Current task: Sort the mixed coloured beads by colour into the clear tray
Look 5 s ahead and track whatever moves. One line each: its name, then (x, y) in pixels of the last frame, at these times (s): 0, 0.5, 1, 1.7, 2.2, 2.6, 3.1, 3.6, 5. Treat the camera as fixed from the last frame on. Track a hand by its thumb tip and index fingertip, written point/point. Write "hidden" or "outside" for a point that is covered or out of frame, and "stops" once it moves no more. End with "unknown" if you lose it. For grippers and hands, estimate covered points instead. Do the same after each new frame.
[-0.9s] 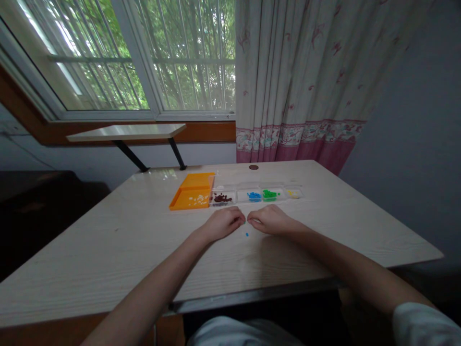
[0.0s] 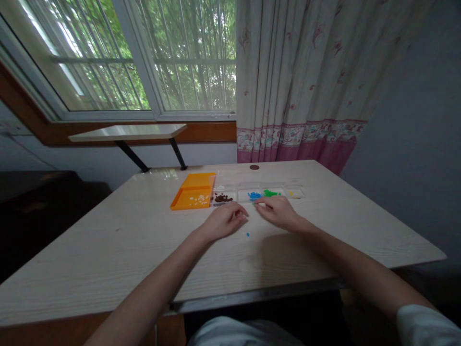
left hand: (246, 220)/(247, 218) (244, 237)/(251, 235) (249, 224)/(250, 226) (247, 209)/(246, 213) (243, 231)/(242, 232) (245, 236)/(241, 233) (242, 232)/(242, 233) (246, 207)/(244, 213) (247, 210)/(247, 209)
right hand: (258, 206)/(255, 205) (263, 198)/(260, 196) (274, 189)/(273, 187) (250, 211)/(247, 209) (264, 197)/(262, 195) (263, 198)/(260, 196) (260, 197)/(259, 196) (254, 201)/(252, 199) (254, 207)/(253, 206)

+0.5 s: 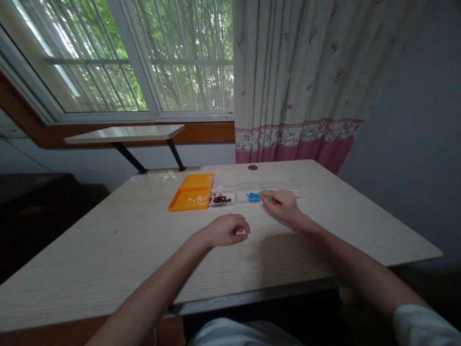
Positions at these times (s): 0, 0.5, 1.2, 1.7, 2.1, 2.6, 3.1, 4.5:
left hand: (243, 237)/(250, 236) (248, 224)/(249, 227) (245, 209)/(244, 213) (242, 232)/(240, 233) (244, 237)/(240, 234) (241, 232)/(241, 234) (245, 208)/(243, 214) (246, 210)/(246, 209)
right hand: (262, 198)/(259, 196) (273, 189)/(272, 187) (249, 211)/(246, 210) (262, 197)/(261, 196) (261, 198)/(259, 196) (259, 198)/(258, 196) (253, 202)/(251, 200) (253, 207)/(251, 206)

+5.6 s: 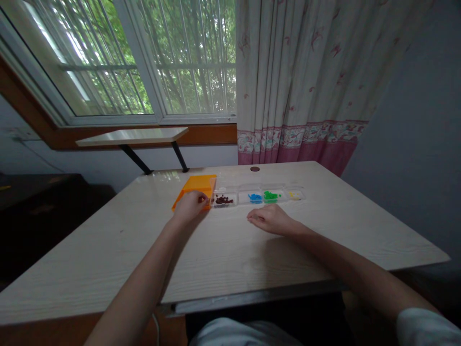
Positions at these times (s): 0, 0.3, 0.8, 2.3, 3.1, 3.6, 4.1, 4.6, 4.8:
orange hinged plastic case: (197, 189) (197, 189) (197, 189) (185, 191) (184, 191) (181, 200) (187, 200) stops
left hand: (208, 199)/(207, 200) (202, 197)/(202, 197) (175, 198)/(174, 197) (177, 186)/(175, 181) (170, 182)/(172, 182) (162, 192)/(170, 195) (172, 213)/(174, 206) (172, 210)/(174, 203) (181, 193)/(185, 191)
right hand: (252, 219)/(249, 218) (251, 220)/(248, 219) (251, 221)/(248, 220) (202, 188)/(201, 187) (200, 171)/(201, 169) (200, 201)/(200, 198) (207, 210)/(205, 208) (210, 204)/(208, 201) (231, 180)/(225, 174)

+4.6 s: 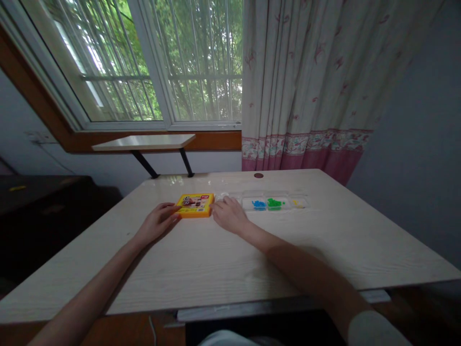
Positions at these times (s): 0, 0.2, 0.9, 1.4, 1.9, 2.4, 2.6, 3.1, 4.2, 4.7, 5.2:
left hand: (178, 215)/(180, 207) (188, 197)/(191, 195) (209, 207)/(220, 199) (211, 214)/(220, 208) (208, 214)/(219, 208) (206, 216)/(218, 210) (209, 206)/(218, 201) (233, 191)/(243, 183) (231, 215)/(244, 209) (232, 215)/(244, 207) (261, 192)/(269, 181)
right hand: (215, 209)/(213, 206) (236, 187)/(230, 180) (246, 203)/(238, 198) (245, 214)/(234, 208) (243, 215)/(232, 208) (245, 211)/(234, 206) (261, 189)/(251, 184) (267, 185)/(260, 182) (270, 213)/(258, 208) (272, 208)/(261, 203) (289, 186)/(283, 182)

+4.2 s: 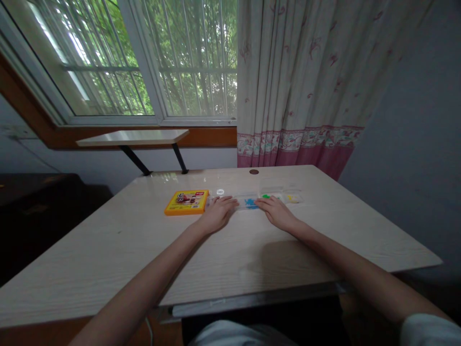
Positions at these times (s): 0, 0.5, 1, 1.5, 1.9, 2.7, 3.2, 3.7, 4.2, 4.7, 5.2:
left hand: (227, 212)/(240, 205) (228, 212)/(239, 203) (257, 188)/(264, 177) (259, 211)/(269, 201) (259, 212)/(269, 201) (277, 200)/(282, 185) (284, 205)/(289, 196) (284, 206)/(291, 200) (283, 207)/(292, 200) (281, 210)/(290, 198) (224, 220)/(225, 203)
right hand: (266, 209)/(254, 204) (267, 204)/(257, 199) (284, 183)/(278, 178) (289, 208)/(279, 201) (288, 208)/(277, 201) (307, 190)/(300, 182) (308, 201)/(301, 196) (309, 204)/(298, 199) (309, 204)/(298, 199) (309, 203)/(298, 198) (256, 219)/(250, 204)

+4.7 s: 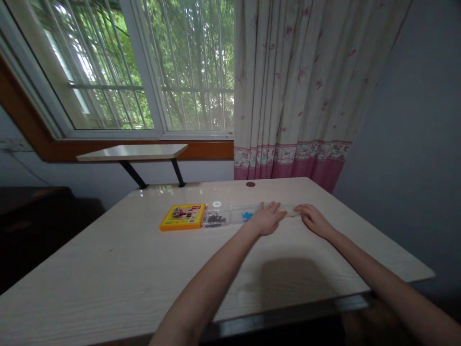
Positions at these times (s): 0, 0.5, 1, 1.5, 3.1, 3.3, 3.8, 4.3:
orange hinged plastic case: (184, 216) (184, 216) (184, 216) (184, 216) (290, 185) (299, 186) stops
left hand: (277, 223)/(286, 211) (221, 235)/(222, 217) (219, 229)/(218, 211) (169, 210)/(165, 218) (204, 206)/(203, 208) (202, 210)/(202, 213) (206, 213)/(207, 215) (214, 227)/(216, 208)
right hand: (304, 216)/(294, 211) (253, 233)/(246, 217) (247, 230)/(243, 218) (195, 231)/(198, 205) (302, 187)/(300, 185) (309, 187)/(307, 186) unknown

